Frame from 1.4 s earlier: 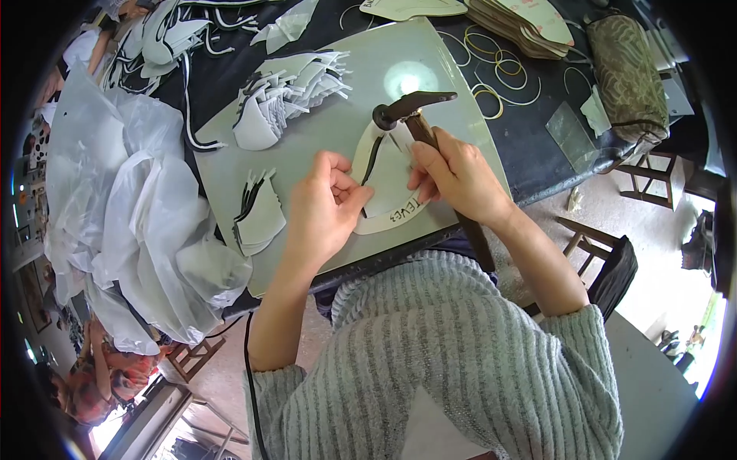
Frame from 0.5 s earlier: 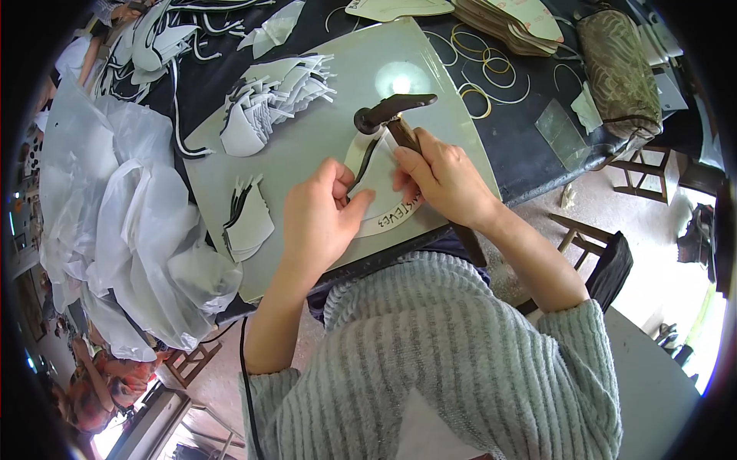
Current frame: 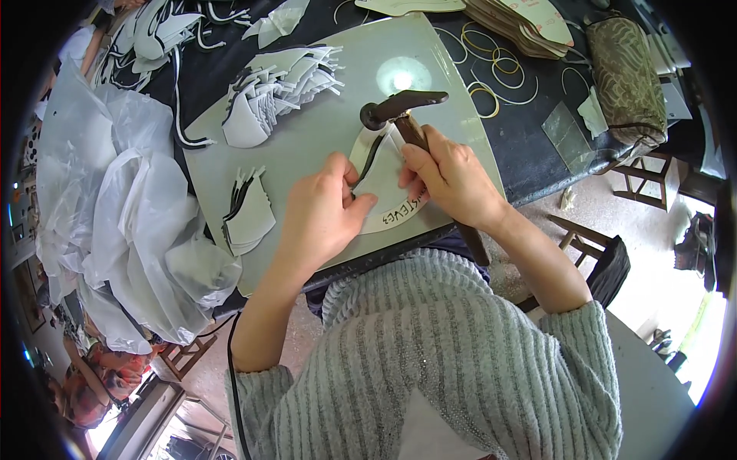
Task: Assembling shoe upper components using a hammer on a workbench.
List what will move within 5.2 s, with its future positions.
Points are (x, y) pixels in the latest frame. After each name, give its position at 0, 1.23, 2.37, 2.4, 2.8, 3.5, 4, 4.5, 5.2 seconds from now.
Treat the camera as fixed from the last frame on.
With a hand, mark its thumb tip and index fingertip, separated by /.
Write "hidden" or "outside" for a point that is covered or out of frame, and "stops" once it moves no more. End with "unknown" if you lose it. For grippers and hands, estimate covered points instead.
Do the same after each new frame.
hammer with wooden handle: (417, 140) (451, 142) (447, 142) (448, 140) (445, 123) (442, 146) (452, 152) (453, 151) (457, 165)
cream template with black lettering: (389, 195) (407, 189) stops
white shoe piece with black trim: (382, 176) (395, 181) (396, 185) stops
left hand: (367, 202)/(348, 184) (383, 174)/(382, 157) (385, 182)/(387, 163) (386, 183)/(387, 164) (385, 183)/(387, 162) (388, 181)/(387, 165) (385, 188)/(385, 168) (384, 188)/(385, 171) (385, 196)/(382, 174)
right hand: (405, 149)/(416, 162) (446, 163)/(471, 154) (446, 156)/(470, 143) (445, 154)/(469, 140) (434, 145)/(460, 130) (442, 157)/(467, 140) (448, 166)/(472, 151) (443, 172)/(471, 158) (435, 184)/(465, 173)

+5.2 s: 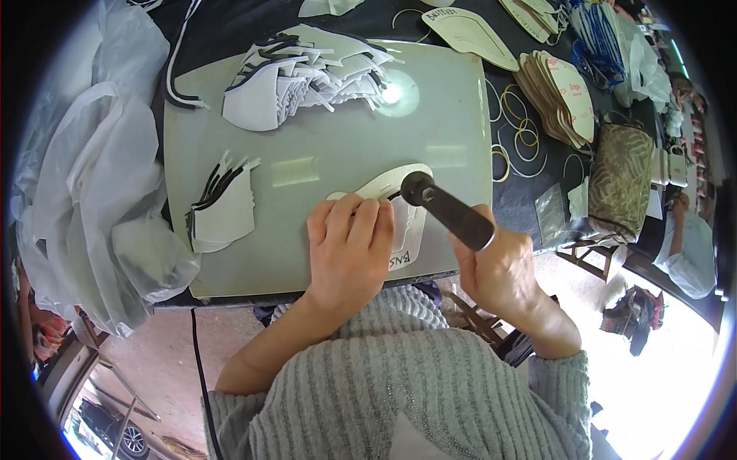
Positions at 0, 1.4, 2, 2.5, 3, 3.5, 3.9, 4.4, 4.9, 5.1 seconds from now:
hammer with wooden handle: (466, 224) (438, 223) (454, 219) (445, 236) (461, 263) (451, 233) (445, 238) (441, 231) (428, 239) (422, 240)
cream template with black lettering: (405, 230) (398, 234) (398, 234) (393, 239) (396, 242) (400, 234) stops
white shoe piece with black trim: (398, 224) (393, 233) (391, 236) (390, 243) (392, 243) (393, 238) (393, 242) (388, 246) (383, 248) (381, 252)
left hand: (378, 228)/(384, 206) (367, 236)/(379, 217) (362, 235)/(370, 216) (365, 244)/(375, 229) (359, 243)/(376, 230) (361, 236)/(376, 225) (364, 239)/(376, 227) (354, 246)/(367, 231) (354, 243)/(364, 233) (355, 242)/(362, 237)
right hand: (439, 236)/(471, 233) (433, 243)/(457, 237) (444, 235)/(468, 234) (452, 244)/(460, 233) (454, 278)/(480, 270) (444, 246)/(466, 243) (436, 243)/(463, 236) (437, 243)/(463, 230) (424, 253)/(451, 240) (417, 251)/(444, 240)

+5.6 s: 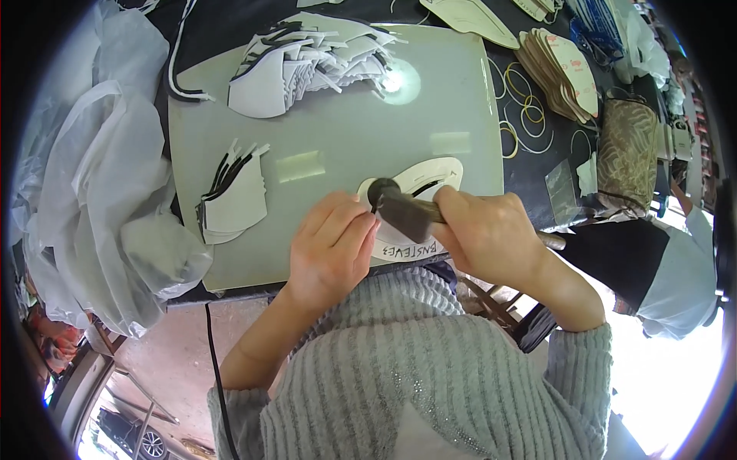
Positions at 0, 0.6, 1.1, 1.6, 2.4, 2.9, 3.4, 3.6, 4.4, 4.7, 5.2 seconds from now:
hammer with wooden handle: (434, 214) (489, 211) (468, 156) (452, 145) (446, 139) (409, 145) (439, 151) (437, 151) (387, 156) (393, 154) (394, 150)
cream template with black lettering: (410, 219) (426, 214) (381, 208) (381, 208) (381, 208) (376, 209) (405, 200) (410, 205) stops
white shoe piece with black trim: (397, 230) (403, 220) (435, 190) (372, 187) (256, 187) (262, 198) (269, 205) (271, 206) (338, 193) stops
white shoe piece with black trim: (237, 200) (237, 200) (237, 200) hidden hidden hidden hidden hidden (326, 174) stops
left hand: (364, 224)/(368, 222) (401, 248)/(395, 237) (430, 232)/(410, 218) (309, 200)/(288, 203) (249, 198)/(237, 169) (249, 208)/(238, 185) (257, 194)/(244, 184) (256, 195)/(247, 182) (332, 203)/(332, 187) (331, 204)/(331, 187) (335, 210)/(320, 180)
right hand: (424, 228)/(454, 217) (472, 222)/(491, 218) (469, 142)/(449, 165) (453, 132)/(434, 159) (446, 130)/(433, 160) (399, 148)/(417, 169) (432, 157)/(447, 172) (431, 158)/(447, 170) (371, 167)/(399, 160) (378, 167)/(404, 158) (384, 165)/(409, 158)

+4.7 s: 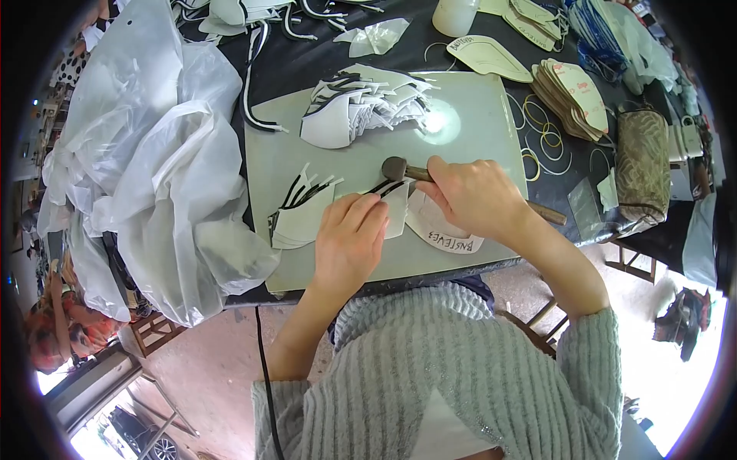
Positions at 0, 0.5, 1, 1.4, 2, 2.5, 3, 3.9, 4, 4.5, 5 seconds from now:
hammer with wooden handle: (434, 178) (435, 175) (518, 153) (510, 156) (516, 164) stops
white shoe piece with black trim: (389, 213) (386, 211) (368, 227) (375, 269) stops
white shoe piece with black trim: (380, 191) (382, 189) (372, 195) (377, 202) (416, 215) (423, 246) (412, 235) (376, 203) stops
left hand: (385, 219)/(385, 204) (388, 224)/(376, 199) (378, 232)/(364, 215) (376, 210)/(366, 182) (404, 189)/(408, 177) (398, 218)/(406, 208) (402, 202)/(395, 195) (371, 209)/(377, 184) (372, 210)/(376, 185) (373, 211)/(381, 185) (364, 204)/(380, 179)
right hand: (423, 188)/(443, 181) (427, 186)/(448, 181) (507, 162)/(523, 171) (506, 157)/(521, 155) (417, 204)/(429, 214) (427, 234)/(426, 223) (417, 218)/(426, 233) (418, 191)/(395, 175) (418, 192)/(395, 178) (421, 196)/(402, 182) (515, 168)/(521, 131)

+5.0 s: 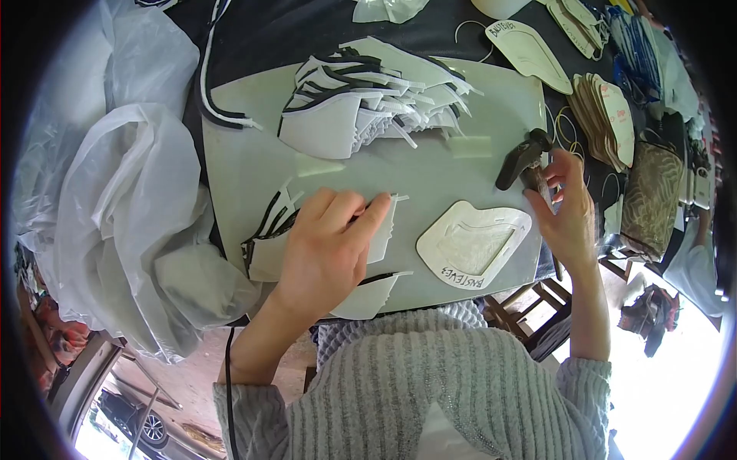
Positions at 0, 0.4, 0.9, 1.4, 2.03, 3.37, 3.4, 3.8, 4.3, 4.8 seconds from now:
hammer with wooden handle: (538, 184) (528, 193) (454, 205) (444, 208) (446, 212) (446, 202) (446, 203) (450, 202) (469, 204) (484, 216)
white shoe piece with black trim: (375, 231) (375, 232) (372, 234) (373, 236) (371, 237) hidden hidden (380, 241) (357, 232) (355, 232)
left hand: (360, 228)/(383, 200) (366, 230)/(383, 207) (372, 234)/(383, 207) (371, 234)/(379, 208) (371, 220)/(371, 204) (378, 208)/(371, 205) (377, 210)/(371, 207) (373, 214)/(374, 204) (367, 253)/(367, 230) (364, 246)/(367, 228)
right hand: (535, 191)/(552, 153) (506, 208)/(503, 184) (431, 218)/(459, 201) (429, 224)/(455, 206) (427, 225)/(454, 205) (428, 213)/(450, 198) (428, 213)/(450, 198) (430, 213)/(452, 198) (452, 221)/(445, 199) (450, 227)/(449, 209)

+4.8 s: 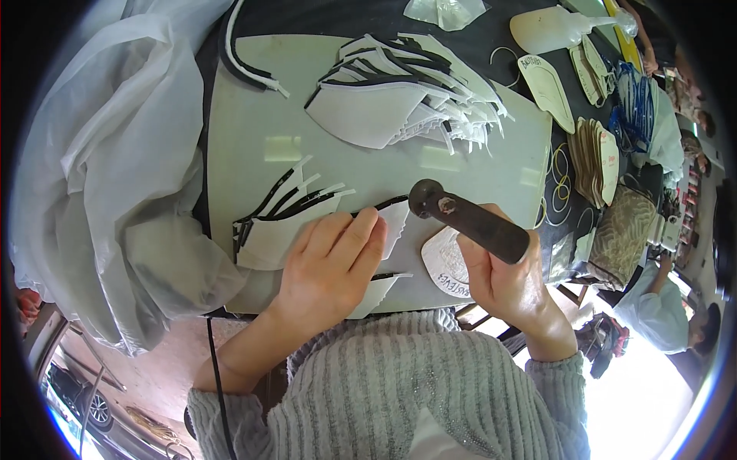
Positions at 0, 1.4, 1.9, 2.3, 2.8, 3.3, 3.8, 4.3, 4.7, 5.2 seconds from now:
hammer with wooden handle: (489, 230) (452, 203) (450, 225) (448, 220) (557, 251) (555, 245) (557, 229) (493, 225) (508, 217) (509, 213)
cream template with black lettering: (455, 260) (455, 260) (455, 260) (455, 260) (455, 260) (455, 260) (455, 260) (455, 260) (462, 240) (457, 260)
white shoe piece with black trim: (373, 294) (373, 294) (373, 294) (373, 294) (381, 261) (411, 307) (320, 261) stops
white shoe piece with black trim: (388, 229) (443, 250) (415, 256) (426, 261) (426, 261) hidden hidden hidden hidden hidden
white shoe piece with black trim: (362, 114) (362, 114) (362, 114) (362, 114) (362, 114) (362, 114) (362, 114) (436, 189) (446, 214) (445, 228)
left hand: (366, 243)/(376, 225) (367, 217)/(386, 204) (348, 240)/(359, 230) (357, 269)/(363, 250) (385, 270)/(368, 225) (399, 299)/(383, 263) (350, 123)/(334, 60) (424, 167)/(407, 166) (452, 208)/(444, 183) (438, 222)/(441, 199)
right hand: (461, 235)/(464, 219) (434, 209)/(453, 203) (425, 229)/(453, 226) (425, 223)/(451, 217) (545, 249)/(543, 240) (546, 246)/(544, 235) (547, 231)/(541, 228) (497, 201)/(482, 209) (511, 204)/(488, 217) (510, 194)/(488, 212)

